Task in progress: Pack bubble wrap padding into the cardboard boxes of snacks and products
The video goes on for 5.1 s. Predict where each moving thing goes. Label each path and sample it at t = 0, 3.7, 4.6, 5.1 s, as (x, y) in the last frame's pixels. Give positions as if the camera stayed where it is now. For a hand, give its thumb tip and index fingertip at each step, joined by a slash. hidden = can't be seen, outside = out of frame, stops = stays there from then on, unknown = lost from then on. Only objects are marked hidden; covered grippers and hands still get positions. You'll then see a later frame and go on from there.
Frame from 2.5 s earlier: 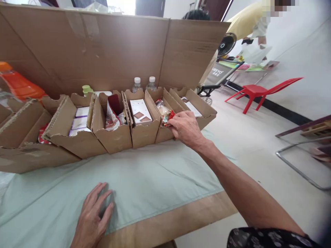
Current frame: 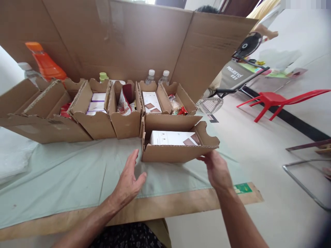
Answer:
cardboard box with white carton: (176, 141) (154, 137) stops
small bubble wrap piece: hidden (48, 165) (111, 175) (94, 172)
left hand: (142, 172)/(137, 150) (41, 184)/(43, 180) (44, 195)/(50, 191) outside
right hand: (213, 147)/(203, 146) (121, 182)/(126, 174) (127, 167)/(132, 166) unknown

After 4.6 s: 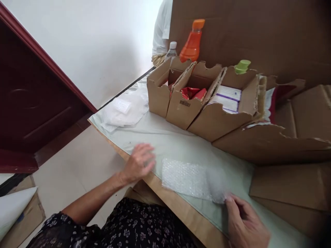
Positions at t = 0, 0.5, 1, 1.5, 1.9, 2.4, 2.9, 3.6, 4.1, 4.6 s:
small bubble wrap piece: (192, 180) (188, 170) (183, 157) (148, 92) (122, 133) (134, 111) hidden hidden hidden hidden
small bubble wrap piece: hidden hidden (113, 122) (127, 137) (118, 140) (133, 111) hidden hidden hidden hidden
left hand: (151, 158)/(154, 157) (120, 102)/(119, 102) (98, 111)/(99, 114) (117, 131)/(118, 131) (112, 127)/(121, 125) (106, 121)/(102, 112) (103, 110)/(104, 111) (118, 103)/(117, 101) (121, 98)/(120, 94) (89, 86)/(86, 86)

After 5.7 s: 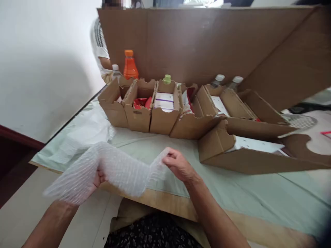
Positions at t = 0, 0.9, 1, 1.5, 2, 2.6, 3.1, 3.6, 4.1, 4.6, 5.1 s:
long bubble wrap strip: (111, 169) (192, 188) (195, 190) (197, 192) (184, 199) (160, 186) (171, 178) (172, 170) (174, 168) (171, 165) (171, 170)
left hand: (98, 153)/(104, 154) (147, 170)/(142, 157) (157, 173)/(152, 156) (160, 185)/(166, 177) (149, 186)/(148, 181) (138, 196)/(133, 203) (154, 198)/(153, 197) (156, 190)/(155, 175) (162, 202)/(165, 187) (160, 180)/(160, 173) (161, 175)/(162, 169)
right hand: (162, 157)/(163, 159) (235, 196)/(236, 187) (239, 196)/(242, 188) (259, 212)/(256, 204) (228, 192)/(226, 185) (190, 154)/(183, 146) (175, 222)/(167, 207) (181, 192)/(184, 178) (178, 198)/(172, 195) (179, 191)/(173, 185) (177, 190)/(173, 181)

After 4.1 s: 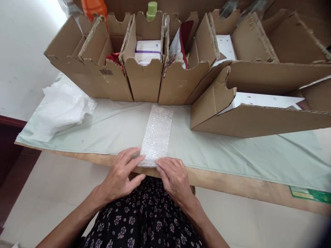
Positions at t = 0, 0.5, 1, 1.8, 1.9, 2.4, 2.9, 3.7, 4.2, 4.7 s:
long bubble wrap strip: (157, 136) (155, 133) (155, 139) (158, 148) (159, 148) (200, 169) (260, 86) (246, 90) (226, 101) (222, 104)
left hand: (142, 168)/(145, 156) (142, 149)/(143, 143) (143, 144)/(145, 138) (155, 157)/(156, 148) (157, 156)/(158, 148) (181, 168)/(190, 153) (215, 137)/(219, 104) (214, 142)/(221, 111) stops
right hand: (159, 164)/(153, 162) (161, 158)/(155, 153) (160, 156)/(156, 149) (161, 154)/(158, 149) (165, 159)/(164, 151) (219, 172)/(215, 165) (272, 75)/(277, 72) (263, 85)/(271, 85) (232, 98)/(234, 102) unknown

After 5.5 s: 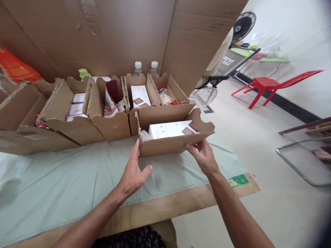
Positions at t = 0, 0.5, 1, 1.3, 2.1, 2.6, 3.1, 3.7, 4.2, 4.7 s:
cardboard box with white carton: (172, 133) (182, 166) (207, 134) (207, 124) (195, 105) (191, 100) stops
cardboard box with rice cracker bag: (169, 93) (169, 93) (169, 93) (169, 93) (169, 93) (169, 93) (169, 93) (182, 129) (204, 164) (140, 169)
long bubble wrap strip: (146, 136) (149, 174) hidden hidden hidden hidden hidden hidden hidden hidden
left hand: (149, 165)/(139, 139) (146, 211)/(140, 175) (205, 203)/(195, 160) (199, 184)/(206, 160) (148, 165)/(153, 160) (148, 165)/(153, 160) (140, 163)/(142, 151) (141, 174)/(144, 160) (164, 155)/(159, 131) (106, 211)/(96, 191)
right hand: (185, 142)/(188, 134) (213, 176)/(202, 160) (245, 115)/(207, 113) (236, 122)/(213, 117) (192, 123)/(194, 117) (193, 118)/(195, 106) (207, 156)/(206, 161) (192, 152)/(183, 153) (214, 210)/(220, 204) (169, 188)/(170, 173)

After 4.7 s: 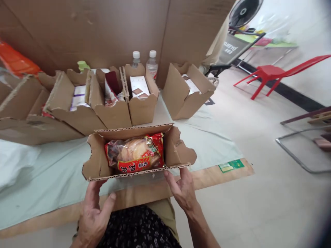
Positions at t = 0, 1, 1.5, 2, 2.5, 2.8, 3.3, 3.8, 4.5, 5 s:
cardboard box with rice cracker bag: (139, 153) (134, 124) (122, 126) stops
wide bubble wrap sheet: hidden hidden hidden outside (109, 190) (141, 179) (139, 180) (127, 174) (125, 182) (130, 182)
left hand: (111, 190)/(101, 174) (107, 154)/(96, 137) outside outside (93, 204)/(99, 201) (100, 185)/(104, 176) (115, 184)/(121, 168) (113, 193)/(117, 183) (98, 172)/(100, 163) (118, 188)/(124, 174)
right hand: (166, 168)/(167, 156) (146, 143)/(154, 133) unknown

